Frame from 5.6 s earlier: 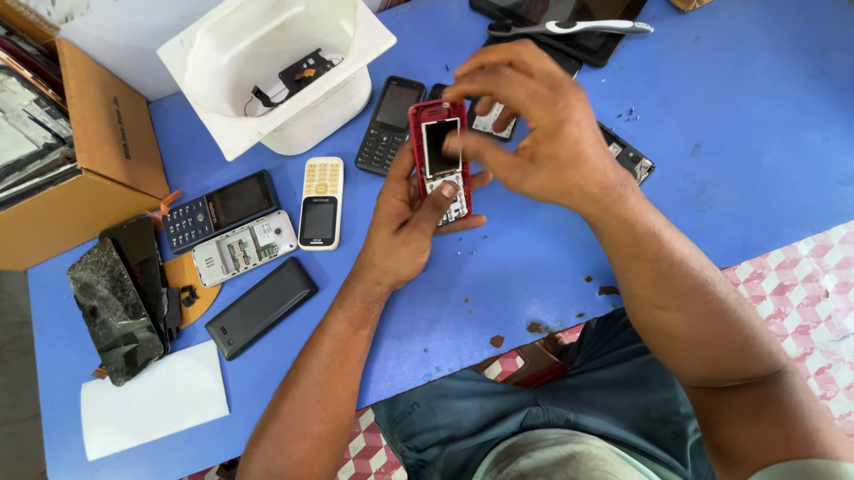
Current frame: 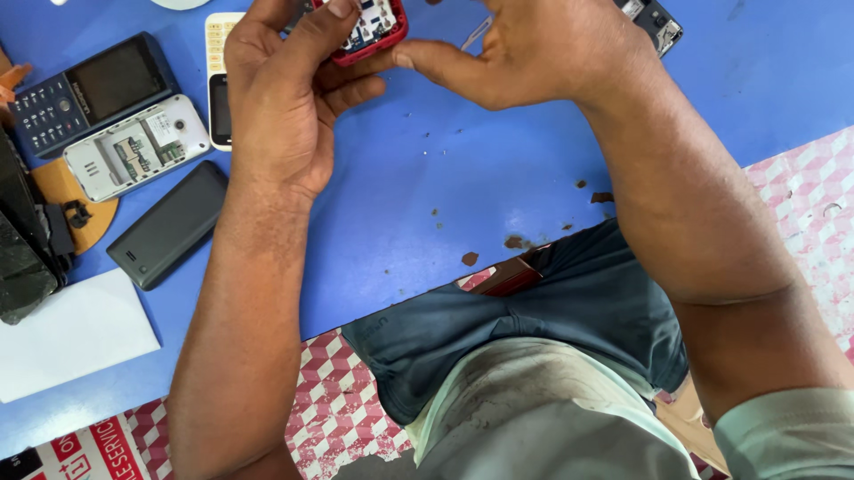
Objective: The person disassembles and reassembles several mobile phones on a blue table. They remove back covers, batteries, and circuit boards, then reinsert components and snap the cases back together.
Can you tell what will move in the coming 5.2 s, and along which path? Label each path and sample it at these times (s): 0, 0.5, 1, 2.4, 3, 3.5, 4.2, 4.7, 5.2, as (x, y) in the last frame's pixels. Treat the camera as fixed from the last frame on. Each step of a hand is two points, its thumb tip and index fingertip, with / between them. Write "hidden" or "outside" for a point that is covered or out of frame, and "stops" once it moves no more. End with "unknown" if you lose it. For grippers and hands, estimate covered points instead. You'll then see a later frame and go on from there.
red phone housing: (360, 27) (372, 9) (377, 10) (349, 11) (363, 7) outside (366, 5) outside outside
circuit board with screen: (363, 21) (365, 2) hidden (354, 14) (366, 7) outside (369, 5) outside (374, 3)
left hand: outside outside (364, 35)/outside outside (360, 18)/outside (342, 3)/outside (359, 14)/outside outside (385, 38)/outside

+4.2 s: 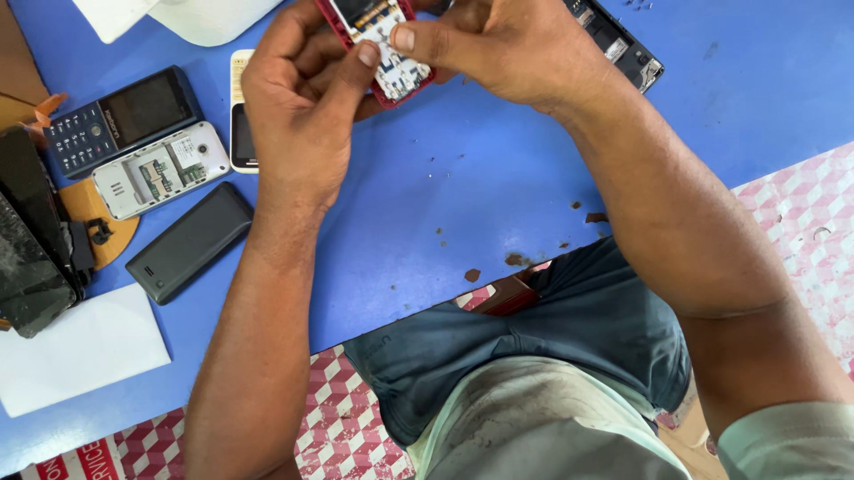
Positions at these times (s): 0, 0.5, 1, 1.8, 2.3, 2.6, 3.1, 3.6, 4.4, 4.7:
red phone housing: (378, 40) (335, 20) (380, 31) (323, 27) (340, 34) (328, 18) outside (357, 30) (347, 57) (310, 9)
circuit board with screen: (380, 40) (341, 26) (385, 38) hidden hidden hidden hidden hidden hidden hidden
black front cover with keypad: hidden outside outside (328, 15) (344, 23) (325, 18) (333, 2) (356, 12) (321, 33) (307, 42)
left hand: (371, 49)/(352, 4) (335, 27)/(319, 1) (394, 69)/outside (326, 68)/outside (334, 42)/outside (310, 37)/outside outside (336, 43)/(325, 7) (268, 0)/outside (259, 47)/outside

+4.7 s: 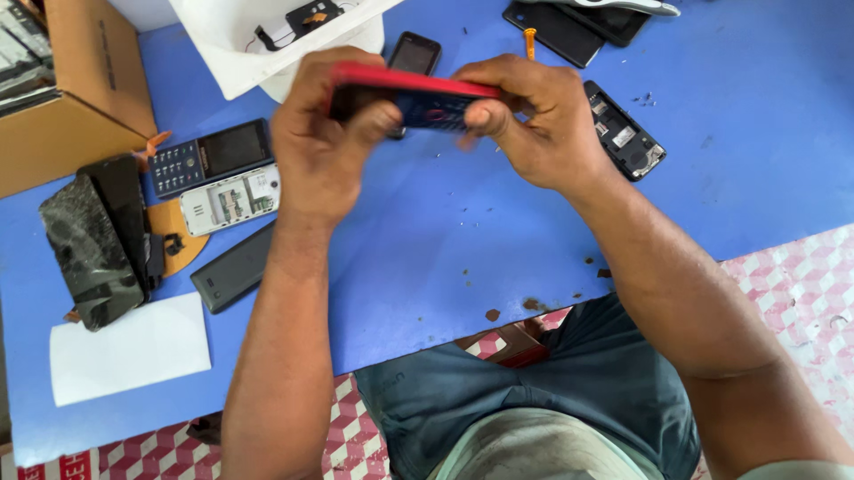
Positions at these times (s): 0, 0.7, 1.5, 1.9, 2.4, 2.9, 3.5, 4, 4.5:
red phone housing: (414, 88) (348, 106) (439, 141) (421, 134) (432, 123) (434, 136) (420, 168) (491, 170) (518, 152)
black front cover with keypad: (414, 108) hidden hidden hidden hidden hidden hidden (492, 190) (510, 156)
black back cover with camera hole: (552, 33) (552, 33) (562, 15) (442, 133) (434, 129) (401, 159) (376, 193) hidden hidden
left hand: (377, 110)/(359, 74) (349, 73)/(369, 44) (441, 94)/(460, 81) (363, 106)/(422, 46) (419, 109)/(428, 38) (452, 112)/(429, 67) (391, 89)/(405, 90) (491, 103)/(473, 121) (511, 109)/(486, 107)

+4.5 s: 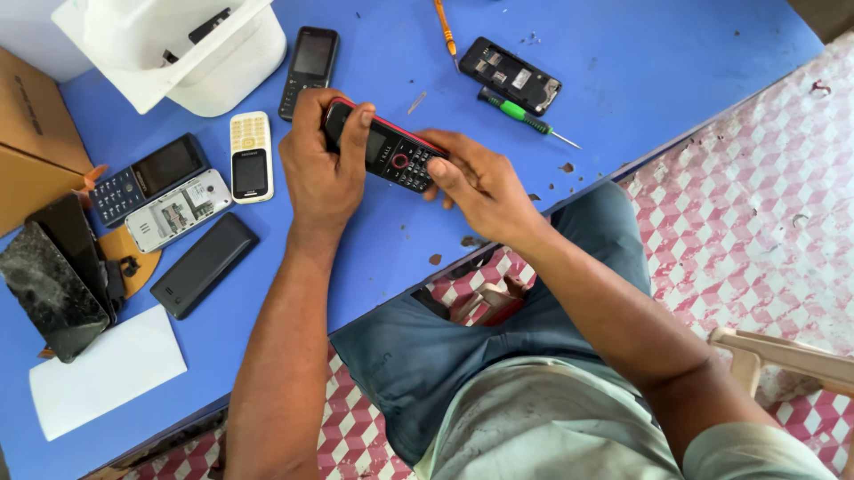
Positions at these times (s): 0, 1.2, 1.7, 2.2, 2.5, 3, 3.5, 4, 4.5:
red phone housing: (384, 141) (504, 55) outside outside (361, 4) stops
black front cover with keypad: (382, 147) (503, 43) outside outside outside stops
black phone chassis with exposed slots: (510, 76) (489, 76) (437, 11) hidden hidden hidden (393, 33) stops
black keypad phone: (308, 72) (308, 72) (308, 72) (319, 82) (340, 104) (305, 93) (289, 73) (300, 108) (293, 99)
dark back cover with speaker grille: hidden hidden hidden hidden hidden (292, 83) (275, 65) (285, 96) (273, 94)
left hand: (367, 105)/(350, 108) (422, 148)/(413, 122) (341, 117)/(320, 94) (318, 116)/(279, 89) (337, 123)/(292, 88) (277, 98)/(274, 101) (292, 106)/(286, 91) (223, 98)/(313, 90) (247, 91)/(286, 58)
right hand: (427, 173)/(420, 136) (509, 92)/(529, 40) (473, 36)/outside unknown

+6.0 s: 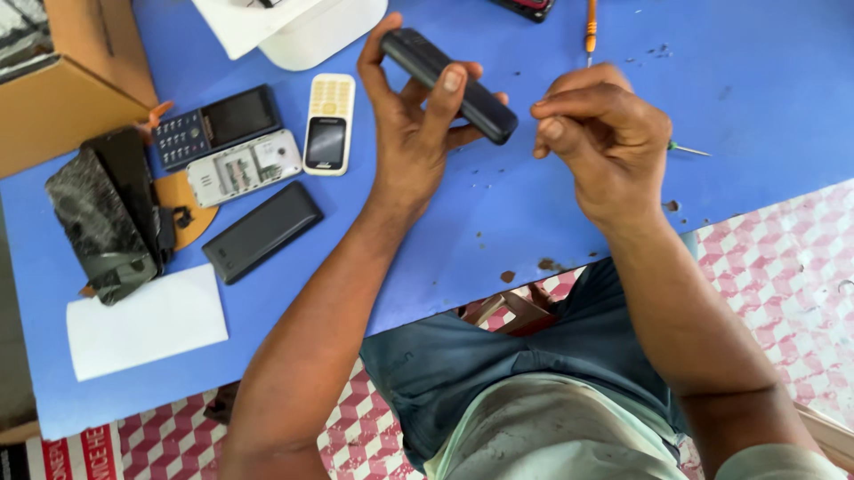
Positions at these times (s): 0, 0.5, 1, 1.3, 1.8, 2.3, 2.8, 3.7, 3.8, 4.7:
black keypad phone: (450, 85) (443, 82) (441, 91) (439, 82) (445, 88) (422, 91) (438, 102) (415, 112) (419, 115) (437, 126)
dark back cover with speaker grille: (450, 83) (445, 78) (446, 83) (444, 71) (452, 57) (434, 66) (465, 40) (516, 32) stops
small black plastic piece: hidden hidden hidden hidden hidden (501, 83) (506, 90) (496, 106) (500, 120) (505, 126)
thin metal pry blade: (538, 109) (524, 129) (509, 137) (516, 119) (528, 88) (549, 66) hidden hidden hidden (537, 97)
left hand: (459, 75)/(397, 19) (470, 97)/(381, 39) (476, 98)/(382, 42) (465, 84)/(381, 32) (475, 89)/(394, 47) (433, 79)/(378, 23) (455, 99)/(400, 3) (384, 61)/(412, 30) (391, 63)/(417, 27) (373, 55)/(446, 42)
right hand: (538, 123)/(540, 108) (524, 129)/(549, 126) (518, 142)/(530, 130) (504, 113)/(524, 122) (531, 79)/(546, 82) (558, 56)/(563, 42) (548, 56)/(550, 40) (500, 123)/(490, 97) (507, 137)/(495, 111) (523, 83)/(544, 66)

